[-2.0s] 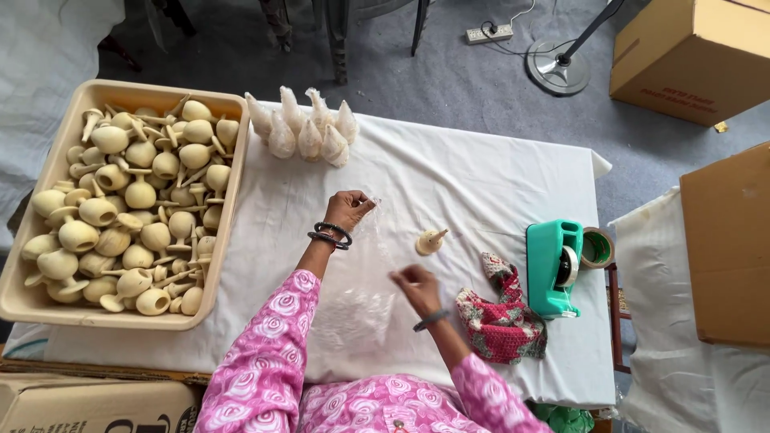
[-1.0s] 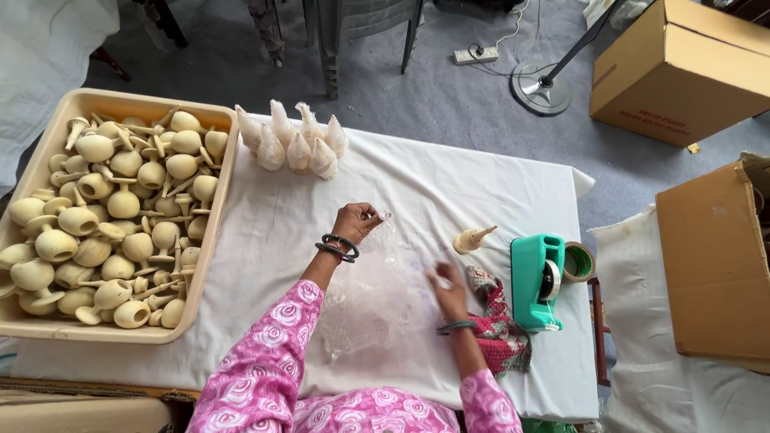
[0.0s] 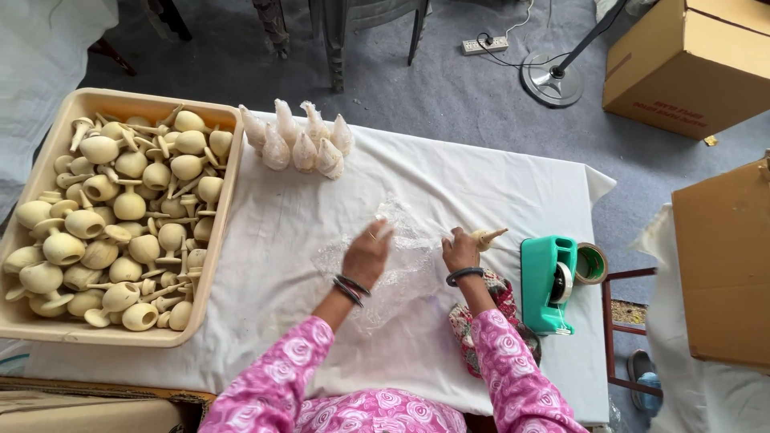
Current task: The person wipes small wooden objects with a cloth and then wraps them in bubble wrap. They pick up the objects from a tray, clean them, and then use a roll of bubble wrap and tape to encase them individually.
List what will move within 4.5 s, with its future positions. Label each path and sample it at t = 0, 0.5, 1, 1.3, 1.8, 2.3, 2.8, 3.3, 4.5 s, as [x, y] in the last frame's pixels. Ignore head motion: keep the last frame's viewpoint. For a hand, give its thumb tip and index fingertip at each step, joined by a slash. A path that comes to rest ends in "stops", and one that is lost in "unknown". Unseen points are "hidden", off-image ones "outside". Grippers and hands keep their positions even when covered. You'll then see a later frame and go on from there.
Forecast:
pointed wooden ornament: [484, 239] [484, 239] [484, 239] [484, 239] [484, 239] [477, 239] [494, 242] [412, 257] [406, 264]
left hand: [386, 246]/[388, 225] [371, 287]/[360, 245] [406, 259]/[408, 235] [374, 215]/[373, 192] [403, 316]/[398, 271] [405, 327]/[401, 273] [405, 329]/[401, 272] [404, 329]/[402, 271] [410, 325]/[399, 266]
right hand: [442, 240]/[451, 234] [409, 267]/[420, 241] [413, 267]/[423, 241] [412, 269]/[421, 244] [409, 273]/[423, 245] [466, 250]/[494, 227] [477, 248]/[491, 232] [411, 274]/[415, 243] [419, 222]/[430, 197]

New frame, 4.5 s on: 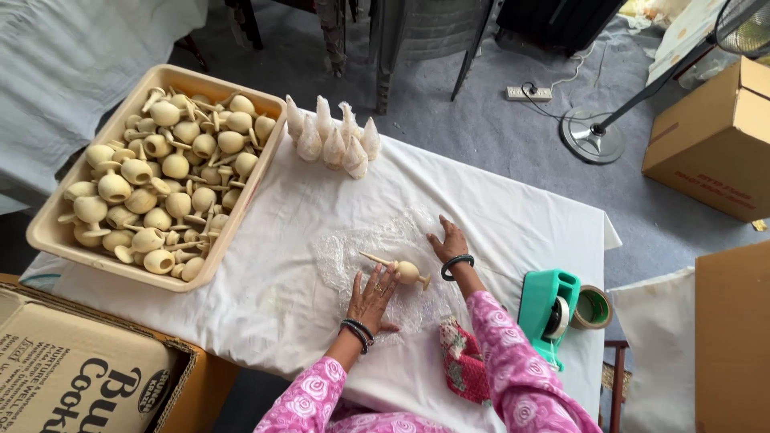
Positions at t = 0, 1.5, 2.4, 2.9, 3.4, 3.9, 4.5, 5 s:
clear bubble wrap sheet: [385, 272] [377, 285] [374, 286] [368, 284] [377, 284] [372, 280] [370, 281] [366, 274]
left hand: [397, 333]/[397, 272] [395, 334]/[379, 289] [392, 335]/[373, 310] [405, 296]/[412, 283] [398, 290]/[413, 279] [395, 294]/[413, 281] [412, 289]/[409, 284] [420, 312]/[402, 287]
right hand: [426, 236]/[441, 215] [419, 295]/[415, 280] [407, 288]/[414, 275] [409, 288]/[411, 269] [431, 307]/[444, 293] [412, 306]/[417, 300] [429, 312]/[429, 290] [415, 282]/[420, 276]

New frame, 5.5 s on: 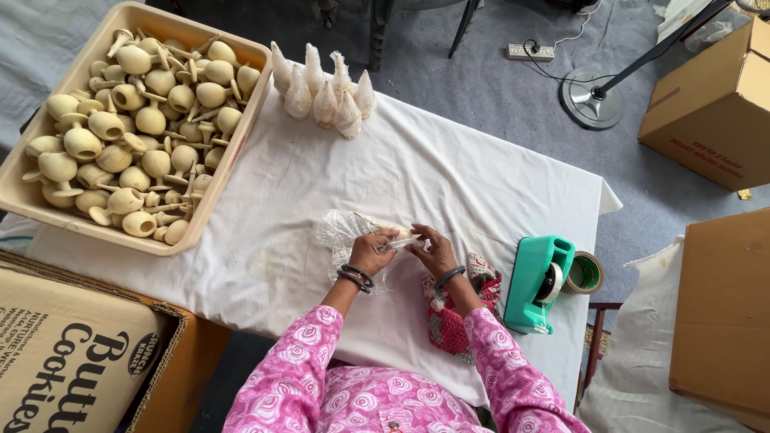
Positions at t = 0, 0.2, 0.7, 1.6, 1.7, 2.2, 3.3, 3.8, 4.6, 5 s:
clear bubble wrap sheet: [363, 238] [361, 236] [360, 239] [358, 233] [358, 233] [359, 238] [375, 242] [375, 244] [385, 232] [385, 232]
left hand: [396, 250]/[394, 246] [393, 246]/[392, 245] [395, 244]/[397, 231] [391, 247]/[390, 238] [390, 243]/[390, 237] [343, 249]/[338, 240] [363, 242]/[364, 238] [363, 229]/[341, 220] [371, 228]/[360, 216] [368, 235]/[377, 225]
right hand: [407, 247]/[411, 227] [409, 241]/[408, 232] [404, 244]/[408, 240] [399, 254]/[405, 225] [399, 252]/[405, 220] [397, 248]/[395, 223] [401, 252]/[396, 229] [399, 252]/[393, 229] [405, 237]/[412, 214] [401, 237]/[408, 216]

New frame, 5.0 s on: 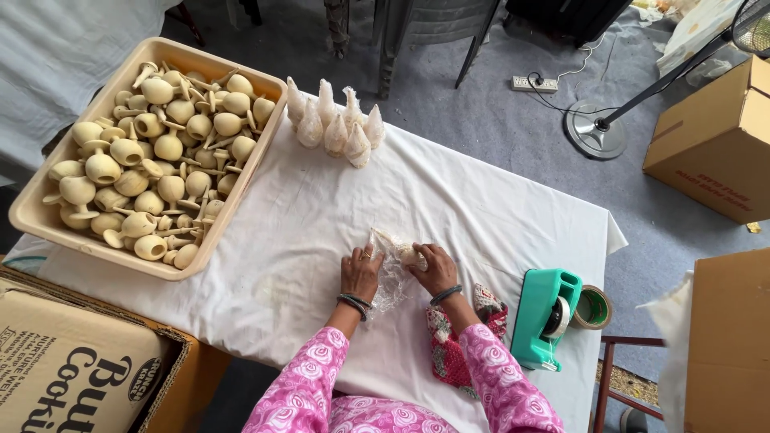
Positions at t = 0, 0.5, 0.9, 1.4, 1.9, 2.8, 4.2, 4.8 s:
left hand: [374, 264]/[383, 254] [380, 272]/[388, 260] [380, 277]/[388, 263] [385, 274]/[393, 248] [387, 274]/[392, 254] [368, 248]/[362, 239] [377, 270]/[379, 262] [394, 273]/[397, 263]
right hand: [406, 267]/[414, 246] [406, 266]/[412, 248] [405, 266]/[411, 249] [406, 266]/[410, 249] [407, 266]/[410, 246] [402, 268]/[395, 248] [398, 276]/[399, 250] [399, 275]/[398, 264]

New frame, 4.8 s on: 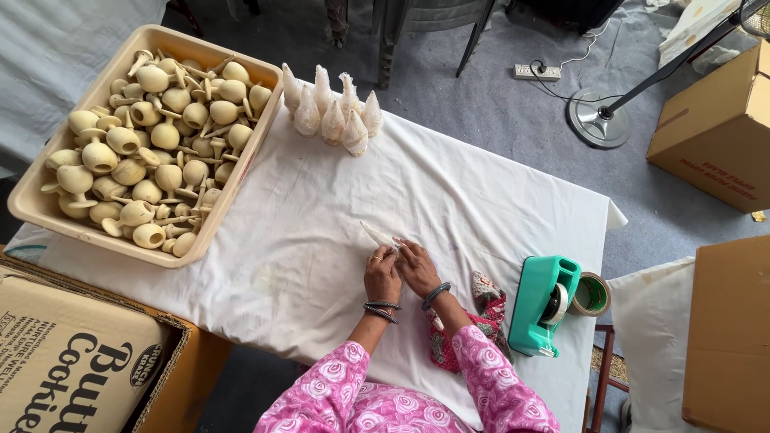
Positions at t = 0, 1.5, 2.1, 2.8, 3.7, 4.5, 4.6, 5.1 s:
clear bubble wrap sheet: [385, 243] [395, 248] [398, 247] [404, 248] [403, 244] [417, 270] [417, 268] [403, 256]
pointed wooden ornament: [390, 244] [397, 247] [399, 248] [404, 251] [401, 250] [415, 281] [414, 279] [404, 263]
left hand: [392, 262]/[395, 252] [388, 272]/[389, 272] [404, 264]/[408, 258] [382, 244]/[383, 248] [418, 265]/[402, 245] [418, 267]/[431, 265] [420, 265]/[430, 261] [410, 251]/[412, 248]
right hand: [397, 264]/[396, 253] [406, 236]/[405, 238] [409, 243]/[406, 240] [413, 253]/[411, 246] [421, 250]/[422, 254] [428, 266]/[414, 262] [427, 265]/[416, 260] [437, 266]/[438, 249]

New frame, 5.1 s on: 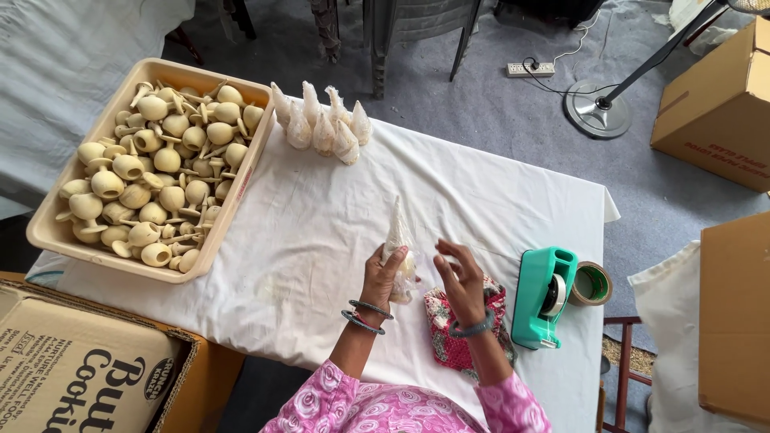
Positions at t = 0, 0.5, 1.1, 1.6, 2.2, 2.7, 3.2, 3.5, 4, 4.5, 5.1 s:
clear bubble wrap sheet: [399, 255] [397, 250] [394, 248] [404, 263] [403, 251] [412, 260] [418, 268] [417, 262] [402, 254] [401, 247] [403, 256]
pointed wooden ornament: [401, 262] [397, 258] [394, 257] [405, 269] [402, 258] [411, 269] [418, 276] [416, 271] [403, 261] [401, 255] [406, 263]
left hand: [405, 249]/[408, 246] [403, 247]/[401, 246] [405, 250]/[400, 247] [402, 256]/[415, 250] [411, 253]/[409, 243] [420, 258]/[421, 253] [420, 259]/[432, 269] [422, 255]/[425, 255] [409, 246]/[410, 243] [407, 241]/[407, 241] [405, 245]/[412, 246]
right hand: [433, 262]/[433, 246] [422, 277]/[423, 279] [418, 282]/[422, 272] [419, 270]/[421, 253] [447, 251]/[444, 248] [428, 264]/[425, 268] [430, 268]/[420, 262] [429, 262]/[426, 254] [421, 283]/[422, 276] [431, 274]/[435, 261] [419, 288]/[423, 287]

